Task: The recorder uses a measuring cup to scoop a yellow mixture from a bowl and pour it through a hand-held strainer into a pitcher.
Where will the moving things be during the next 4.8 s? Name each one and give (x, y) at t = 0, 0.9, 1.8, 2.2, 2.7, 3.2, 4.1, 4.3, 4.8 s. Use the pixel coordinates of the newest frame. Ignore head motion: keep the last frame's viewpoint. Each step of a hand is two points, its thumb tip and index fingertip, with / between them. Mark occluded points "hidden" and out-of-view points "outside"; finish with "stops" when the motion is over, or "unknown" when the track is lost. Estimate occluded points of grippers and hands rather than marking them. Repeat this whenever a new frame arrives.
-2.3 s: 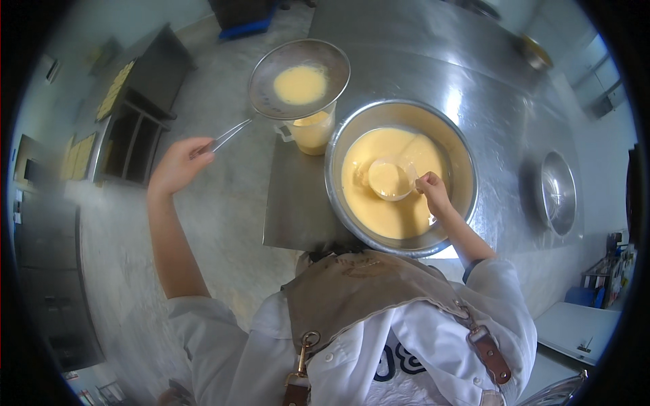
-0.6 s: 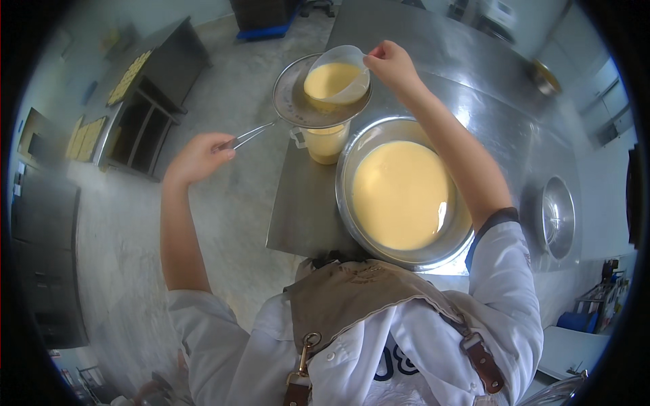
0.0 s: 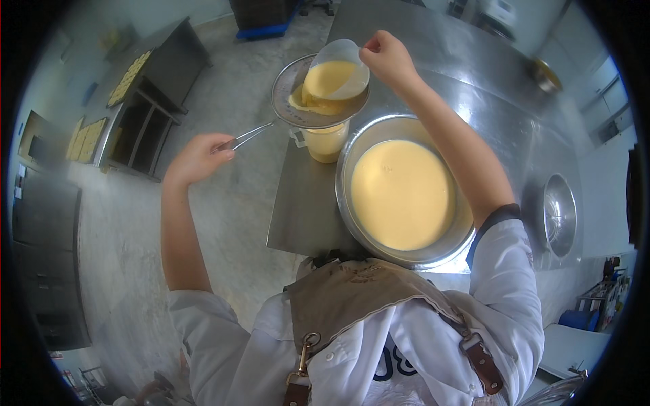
clear plastic measuring cup: (337, 71) (341, 67) (342, 69) (340, 68) (337, 65) (328, 57) (432, 95) (449, 153) (455, 216)
left hand: (231, 155)/(233, 147) (230, 157)/(232, 147) (229, 157)/(232, 146) (229, 158)/(232, 147) (229, 158)/(232, 147) (229, 158)/(232, 146) (242, 157)/(243, 144) (243, 151)/(244, 139) (232, 154)/(233, 141)
right hand: (363, 53)/(367, 50) (360, 49)/(365, 45) (361, 50)/(364, 47) (359, 49)/(362, 45) (356, 49)/(357, 45) (344, 64)/(343, 60) (473, 109)/(471, 108) (480, 159)/(482, 155) (474, 225)/(480, 218)

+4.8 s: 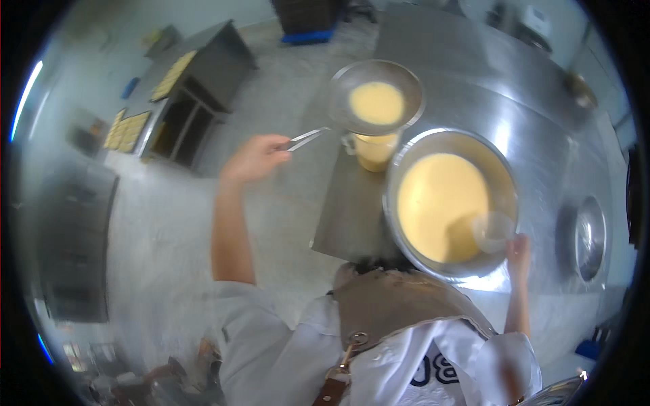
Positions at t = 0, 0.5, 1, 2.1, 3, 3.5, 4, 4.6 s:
clear plastic measuring cup: (493, 232) (487, 234) (483, 236) (461, 211) (420, 89) (391, 90) (394, 82) (395, 82)
right hand: (510, 243)/(516, 236) (501, 251)/(508, 248) (498, 252)/(506, 250) (483, 217)/(485, 222) (464, 82)/(462, 86) (413, 77)/(418, 74) (417, 69)/(419, 64) (415, 68)/(416, 63)

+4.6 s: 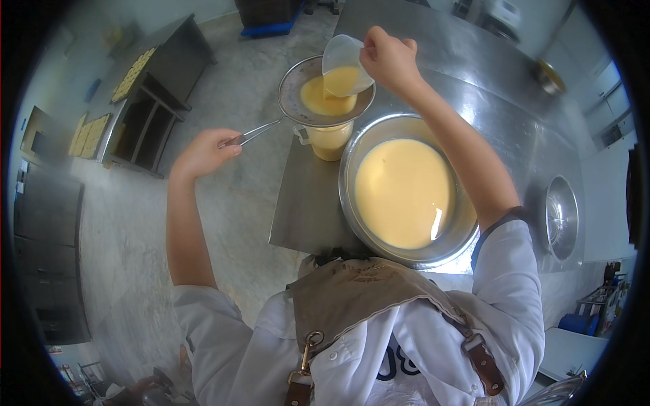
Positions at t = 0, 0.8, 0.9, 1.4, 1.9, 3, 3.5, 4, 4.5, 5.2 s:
clear plastic measuring cup: (345, 66) (332, 63) (328, 61) (363, 50) (450, 168) (431, 143) (351, 67) (345, 68) (346, 65) (350, 65)
right hand: (367, 51)/(368, 46) (350, 66)/(351, 62) (348, 74)/(347, 70) (395, 56)/(399, 52) (461, 173)/(463, 173) (464, 132)/(466, 134) (387, 55)/(394, 58) (370, 52)/(375, 49) stops

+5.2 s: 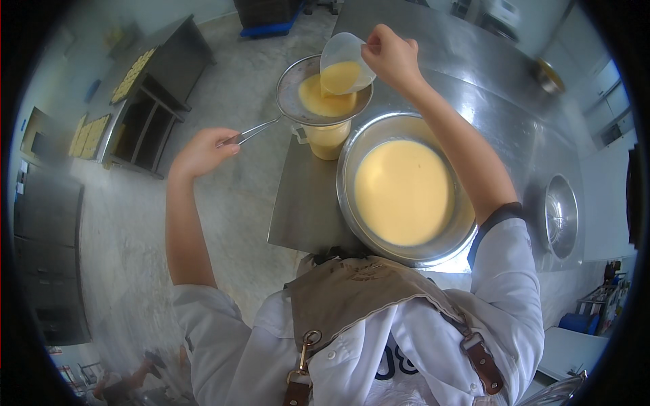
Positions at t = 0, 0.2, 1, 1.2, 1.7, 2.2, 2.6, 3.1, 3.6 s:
clear plastic measuring cup: (346, 64) (346, 62) (342, 60) (342, 60) (336, 58) (323, 62) (376, 47) (442, 182) (440, 218)
right hand: (366, 48)/(372, 44) (366, 47)/(372, 42) (361, 45)/(366, 41) (360, 45)/(365, 41) (354, 51)/(357, 48) (351, 86)/(349, 87) (411, 49)/(418, 50) (460, 189)/(469, 185) (452, 234)/(463, 228)

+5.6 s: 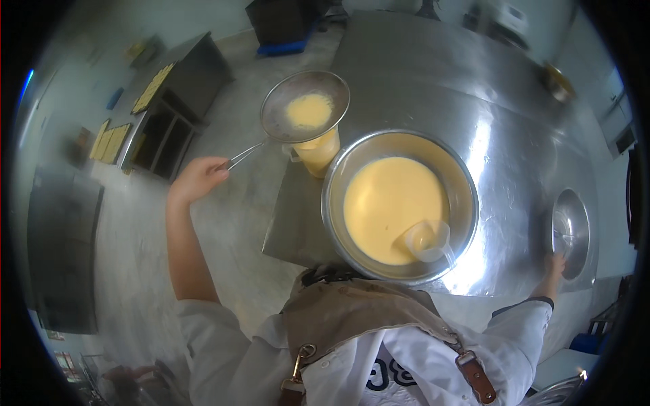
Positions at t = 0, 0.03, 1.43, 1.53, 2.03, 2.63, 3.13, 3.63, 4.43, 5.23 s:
small empty steel bowl: (570, 233) (570, 233) (513, 242) stops
wire whisk with black handle: (564, 238) (564, 238) (504, 246) (507, 248) (551, 169) (317, 101) (331, 89) (322, 103) (340, 100) (328, 103)
right hand: (545, 259)/(558, 250) (544, 258)/(558, 249) (491, 234)/(495, 232) (498, 232)/(501, 232) (557, 159)/(559, 161) (333, 91)/(342, 82) (343, 80)/(351, 75) (345, 89)/(347, 88) (362, 84)/(364, 84) (354, 89)/(354, 89)

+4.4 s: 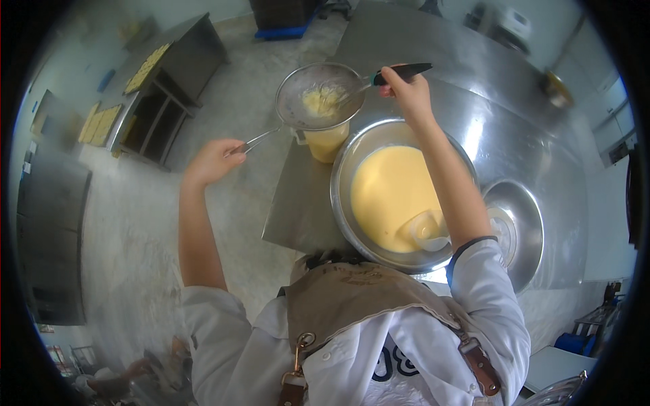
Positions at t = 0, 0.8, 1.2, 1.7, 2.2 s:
metal mesh strainer: (321, 96) (318, 94) (335, 91) (404, 187) (398, 187)
wire whisk with black handle: (370, 83) (360, 84) (391, 89) (511, 229) (493, 250)
left hand: (242, 159)/(243, 150) (241, 160)/(242, 150) (239, 162)/(242, 151) (315, 217)/(318, 202) (329, 212)/(328, 197)
right hand: (383, 71)/(384, 71) (375, 74)/(374, 75) (413, 87)/(410, 84) (515, 242)/(522, 232) (482, 267)/(485, 253)

